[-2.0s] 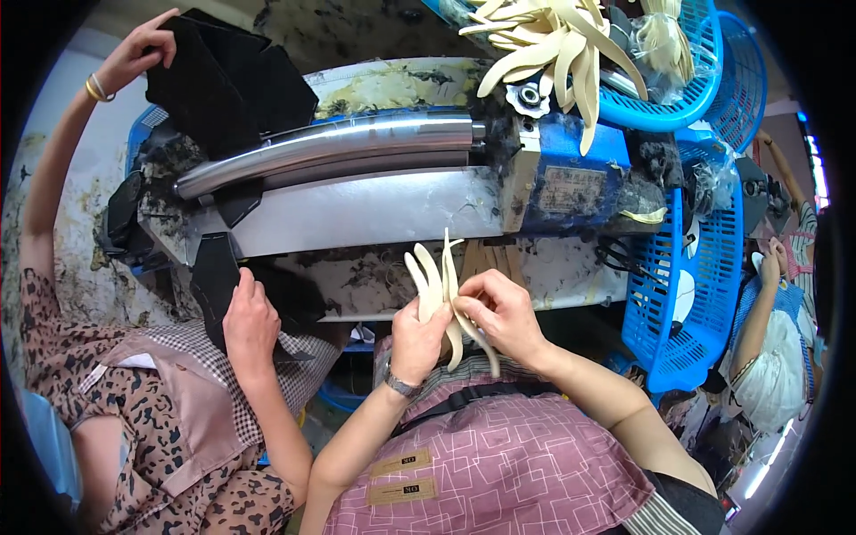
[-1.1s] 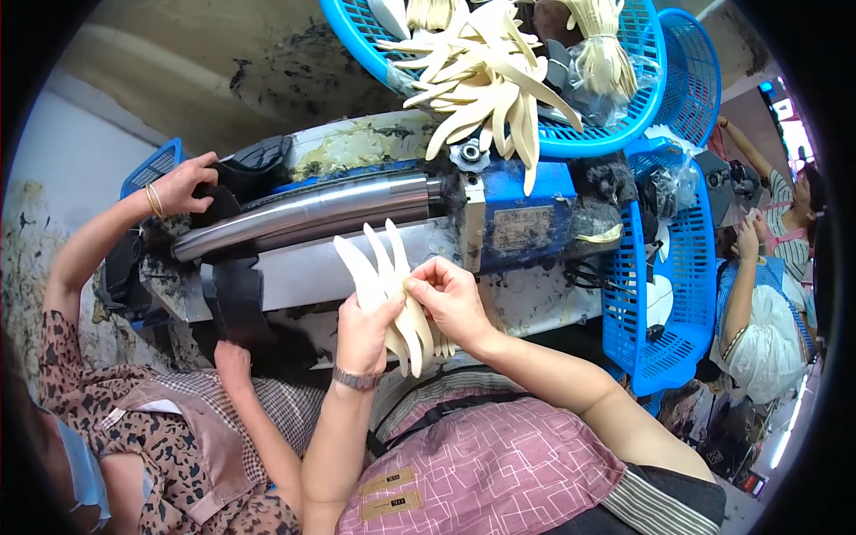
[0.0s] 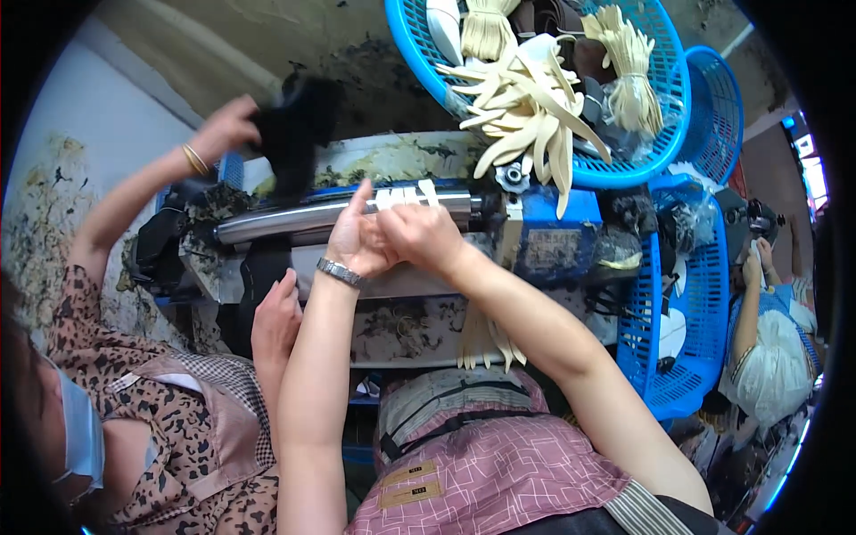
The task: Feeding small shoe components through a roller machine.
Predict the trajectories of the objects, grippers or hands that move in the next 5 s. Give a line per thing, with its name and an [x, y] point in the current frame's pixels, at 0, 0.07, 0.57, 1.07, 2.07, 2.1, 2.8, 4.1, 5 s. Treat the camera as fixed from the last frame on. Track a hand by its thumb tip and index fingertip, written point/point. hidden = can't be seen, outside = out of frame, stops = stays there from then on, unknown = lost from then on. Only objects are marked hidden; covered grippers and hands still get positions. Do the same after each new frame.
bunch of cream shoe strips: [405, 201] [406, 204] [418, 285] [413, 262] [335, 132] [329, 130] hidden hidden hidden
bunch of cream shoe strips: [475, 340] [475, 340] [475, 340] [475, 340] [475, 340] [475, 340] [483, 335] [448, 364] [446, 358]
left hand: [369, 183]/[418, 203] [384, 183]/[419, 198] [428, 304]/[433, 296] [408, 249]/[421, 253] [458, 329]/[451, 327] [464, 329]/[456, 325] [455, 343]/[450, 337] [442, 364]/[450, 363] [446, 354]/[451, 343]
right hand: [386, 229]/[394, 227] [387, 243]/[393, 240] [442, 274]/[449, 270] [436, 253]/[440, 267] [359, 136]/[357, 126] [353, 132]/[350, 121] [585, 36]/[610, 24] [458, 347]/[458, 348] [457, 339]/[453, 337]

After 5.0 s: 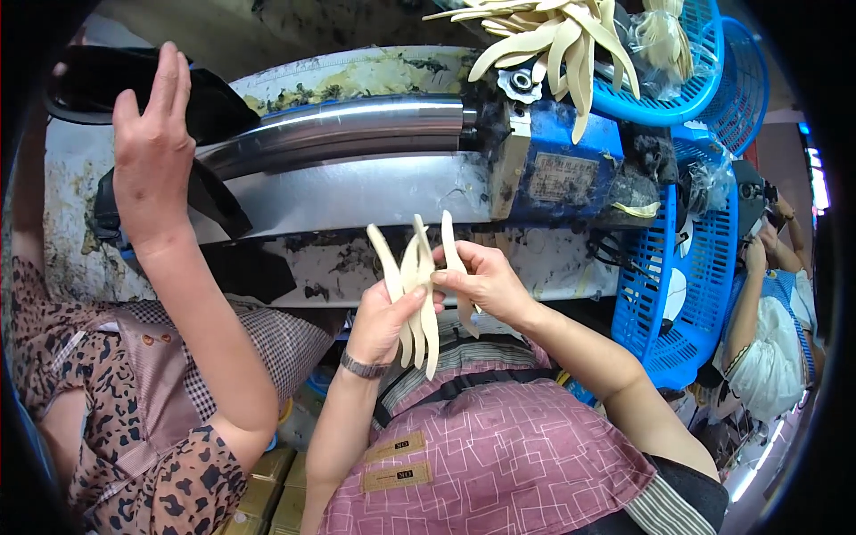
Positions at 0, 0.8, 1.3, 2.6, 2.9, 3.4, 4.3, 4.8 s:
bunch of cream shoe strips: [419, 288] [418, 252] [383, 200] [388, 176] [384, 168] [387, 161] hidden hidden
left hand: [424, 290]/[430, 276] [424, 253]/[430, 240] [399, 189]/[406, 183] [402, 202]/[418, 198] [389, 180]/[412, 181] [341, 190]/[366, 191] [466, 268]/[456, 244] [464, 275]/[463, 267]
right hand: [438, 271]/[433, 269] [428, 235]/[433, 232] [338, 116]/[357, 108] [387, 261]/[398, 241] [384, 238]/[394, 213] [343, 101]/[375, 97] outside [497, 269]/[508, 259]

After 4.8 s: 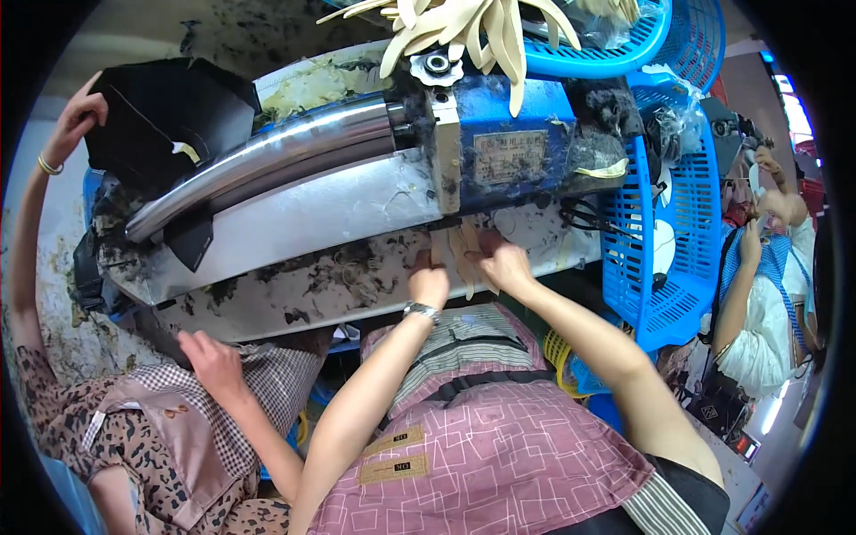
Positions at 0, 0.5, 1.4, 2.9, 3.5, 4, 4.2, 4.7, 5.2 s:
bunch of cream shoe strips: [464, 257] [458, 273] [346, 274] [329, 165] [290, 167] [325, 265] [328, 273] [350, 274] [349, 283]
left hand: [438, 264]/[435, 256] [456, 284]/[455, 280] [340, 269]/[350, 249] [314, 172]/[357, 201] [333, 166]/[349, 158] [341, 274]/[360, 245] [331, 297]/[366, 270] [346, 287]/[377, 279] [354, 312]/[372, 299]
right hand: [469, 255]/[478, 242] [471, 284]/[474, 273] [382, 239]/[386, 244] [309, 100]/[326, 91] [330, 259]/[323, 238] [361, 181]/[365, 151] [363, 243]/[370, 238] [355, 255]/[361, 260] [353, 259]/[353, 252]

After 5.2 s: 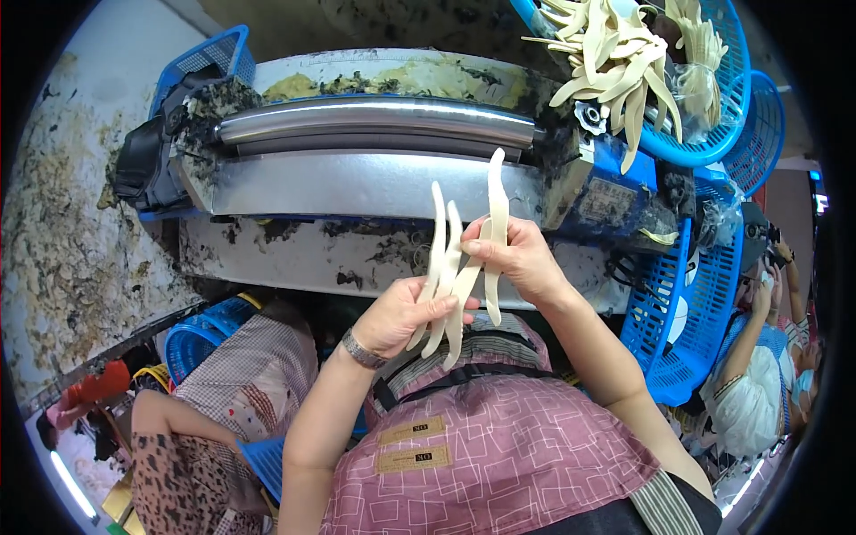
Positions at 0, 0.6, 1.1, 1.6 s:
bunch of cream shoe strips: [461, 267] [447, 214] [436, 166] [383, 40]
left hand: [450, 296]/[464, 289] [450, 205]/[458, 202] [409, 189]/[426, 194] [416, 227]/[431, 222]
right hand: [471, 246]/[466, 241] [484, 188]/[475, 211] [429, 89]/[458, 89] [402, 61]/[393, 21]

